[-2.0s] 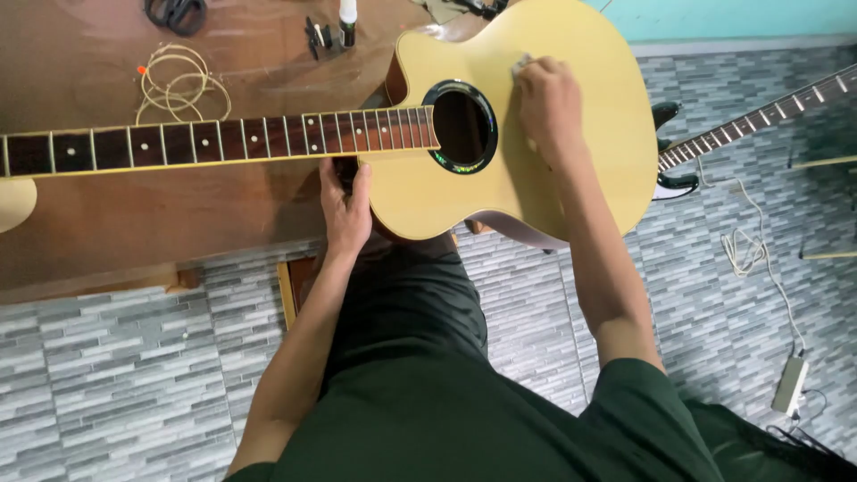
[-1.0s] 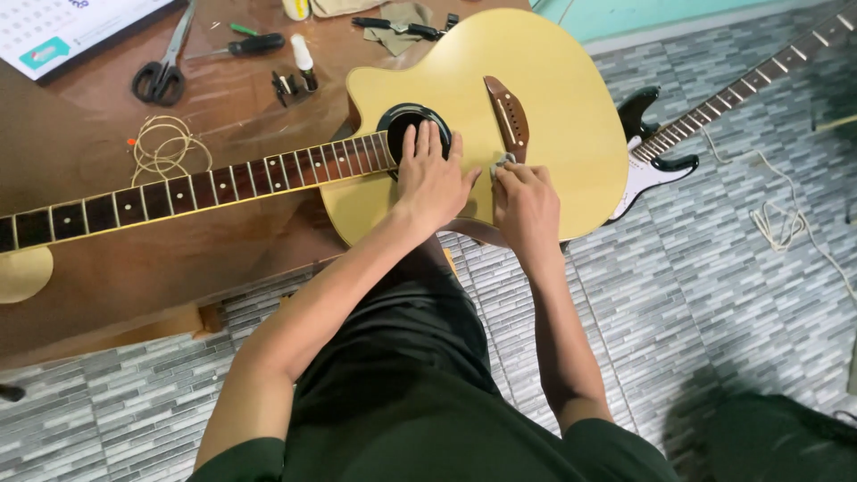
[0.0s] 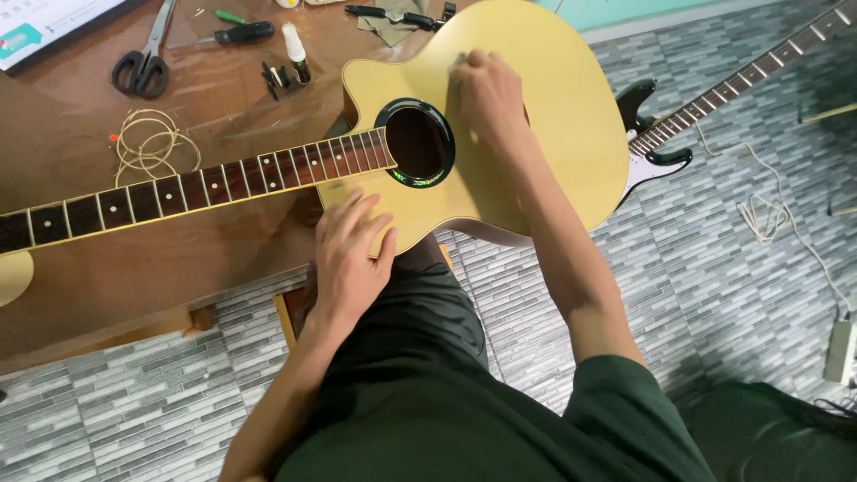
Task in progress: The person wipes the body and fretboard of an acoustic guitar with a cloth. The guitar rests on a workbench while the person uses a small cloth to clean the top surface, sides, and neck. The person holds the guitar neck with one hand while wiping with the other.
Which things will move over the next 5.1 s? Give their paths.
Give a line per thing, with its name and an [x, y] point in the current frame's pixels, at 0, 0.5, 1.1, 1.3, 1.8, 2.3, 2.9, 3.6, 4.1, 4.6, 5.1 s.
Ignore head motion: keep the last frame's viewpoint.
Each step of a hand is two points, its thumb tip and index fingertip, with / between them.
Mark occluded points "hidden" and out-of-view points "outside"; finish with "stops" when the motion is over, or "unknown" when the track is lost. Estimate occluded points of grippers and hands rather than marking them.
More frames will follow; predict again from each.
small grey cloth: [462, 60] [425, 92] [425, 94] [459, 88] [455, 88] [471, 158] [454, 139] [463, 93] [438, 78] [445, 96] [388, 115]
left hand: [394, 229]/[390, 221] [386, 256]/[355, 228] stops
right hand: [470, 80]/[456, 81] [440, 90]/[438, 87] [442, 98]/[420, 103] [470, 83]/[463, 81] [465, 68]/[450, 69] [477, 155]/[467, 151] [451, 129]/[434, 128] [477, 75]/[459, 73] [447, 60]/[429, 54] [459, 78]/[453, 75] [397, 102]/[379, 99]

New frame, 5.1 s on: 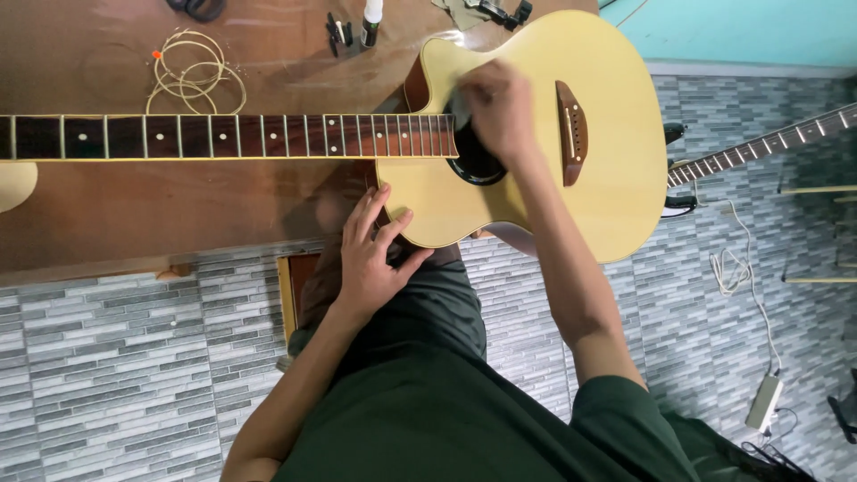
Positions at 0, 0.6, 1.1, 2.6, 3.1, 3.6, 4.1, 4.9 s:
small grey cloth: [459, 103] [460, 102] [460, 109] [432, 126] [412, 95] [476, 104] [534, 148] [539, 169]
right hand: [471, 92]/[455, 85] [475, 91]/[452, 95] [472, 90]/[447, 93] [436, 105]/[422, 107] [433, 84]/[422, 78] [509, 100]/[491, 95] [558, 153]/[547, 153] [565, 182]/[551, 175]

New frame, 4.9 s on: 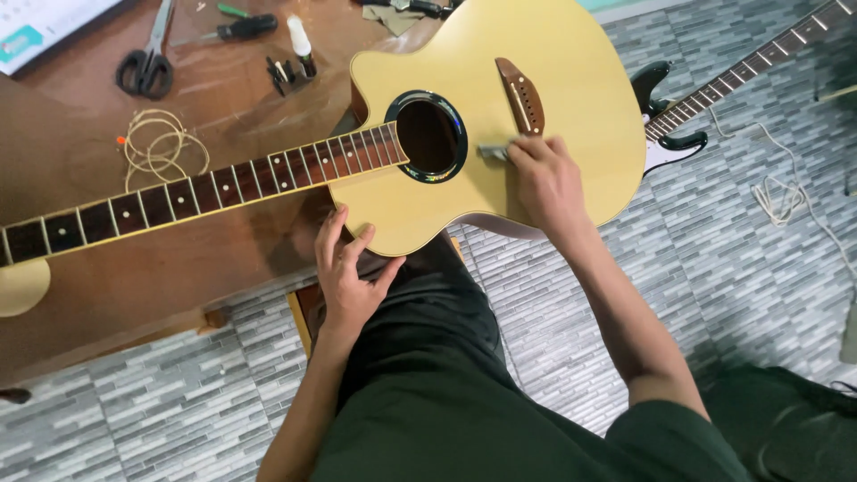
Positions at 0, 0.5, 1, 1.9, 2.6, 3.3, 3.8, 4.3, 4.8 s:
small grey cloth: [494, 153] [474, 156] [502, 170] [501, 184] [471, 196] [406, 209] [469, 173] [555, 147] [532, 138]
yellow acoustic guitar: [473, 126] [473, 126] [473, 126] [473, 126] [473, 126] [459, 126] [460, 122] stops
light wooden neck rest: [21, 287] [21, 287] [21, 287] [21, 287] [21, 287] [15, 283] [23, 272] [13, 273] outside
left hand: [404, 256]/[372, 228] [404, 254]/[371, 224] [401, 254]/[370, 227] [406, 256]/[373, 229] [94, 275]/[21, 314] [26, 255]/outside [22, 247]/[13, 267] unknown
right hand: [524, 159]/[508, 155] [502, 155]/[486, 159] [518, 187]/[513, 178] [523, 196]/[514, 189] [485, 202]/[477, 194] [412, 266]/[400, 177] [468, 210]/[473, 174] [550, 166]/[554, 136] [546, 158]/[543, 118]

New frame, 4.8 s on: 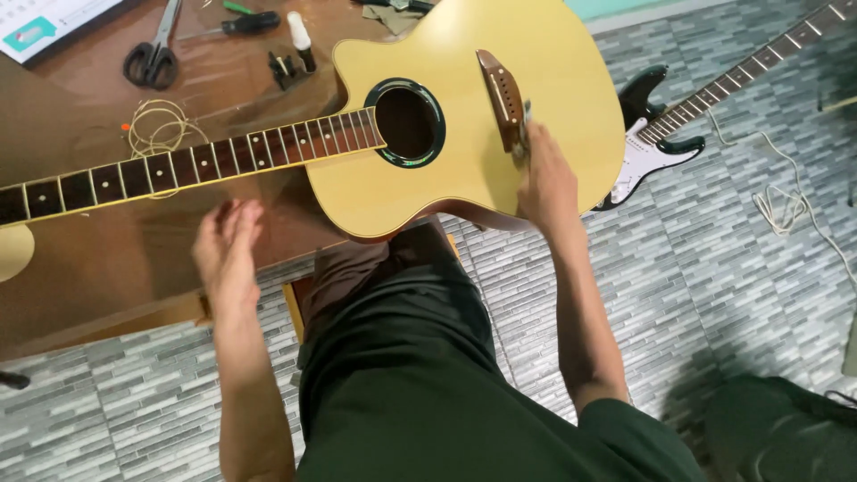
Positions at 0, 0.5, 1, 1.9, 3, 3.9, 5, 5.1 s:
small grey cloth: [522, 137] [364, 174] [311, 160] [492, 182] [475, 184] [462, 187] stops
left hand: [251, 208]/[229, 199] [290, 164]/[264, 164] [288, 164]/[271, 150] [338, 174]/[289, 159] [327, 181]/[283, 167] stops
right hand: [536, 156]/[533, 117] [386, 203]/[381, 160] [315, 196]/[311, 174] [496, 205]/[487, 191] [482, 200]/[475, 195] [466, 188]/[462, 188] stops

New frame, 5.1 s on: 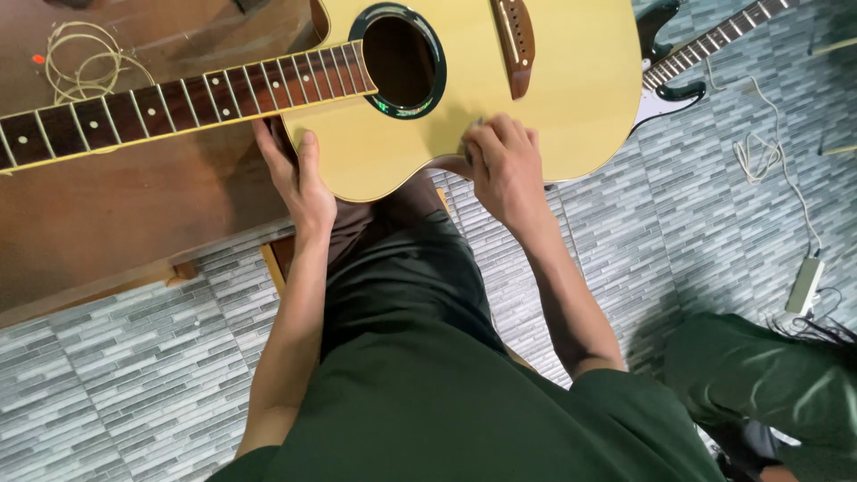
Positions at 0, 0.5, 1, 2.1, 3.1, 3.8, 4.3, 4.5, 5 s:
small grey cloth: [471, 139] [477, 128] [476, 138] [499, 139] [482, 150] [348, 295] [457, 197] [443, 131] outside
left hand: [307, 132]/[252, 116] [310, 133]/[256, 111] [318, 131]/[261, 111] [312, 134]/[256, 114] [314, 135]/[259, 113] [346, 269]/[330, 256] [420, 166]/[406, 168] [417, 85]/[403, 59] [347, 99]/[314, 45]
right hand: [475, 140]/[470, 140] [474, 163]/[475, 141] [488, 169]/[469, 150] [505, 182]/[497, 148] [508, 185]/[491, 158] [349, 251]/[347, 247] [496, 132]/[502, 128] [463, 122]/[475, 98] outside

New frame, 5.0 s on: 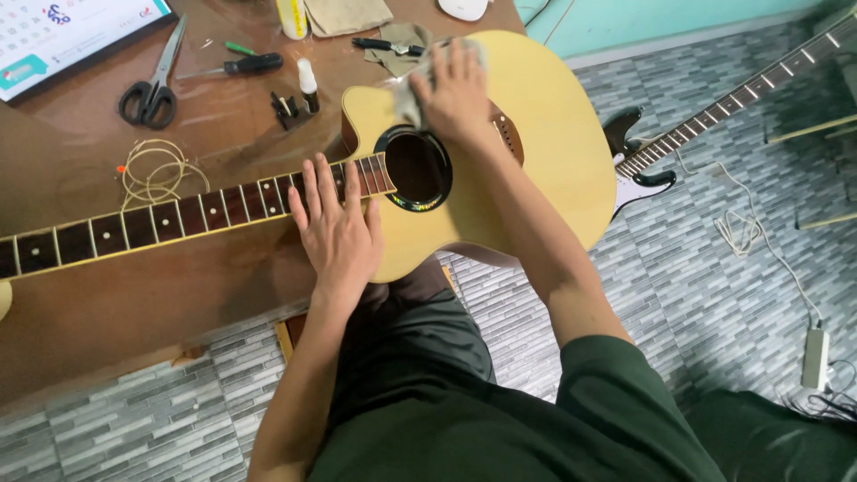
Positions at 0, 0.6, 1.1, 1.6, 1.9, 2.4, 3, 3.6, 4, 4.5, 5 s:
small grey cloth: [428, 83] [444, 72] [328, 113] [535, 58] [556, 184] [423, 87] [445, 158] [447, 169] [455, 192] [455, 189] [432, 130]
right hand: [418, 73]/[441, 42] [433, 54]/[453, 34] [330, 120]/[319, 80] [529, 55]/[540, 37] [538, 200]/[551, 164] [411, 109]/[427, 73] [427, 171]/[442, 128] [424, 199]/[447, 147] [435, 224]/[457, 170] [432, 223]/[455, 167] [410, 154]/[436, 106]

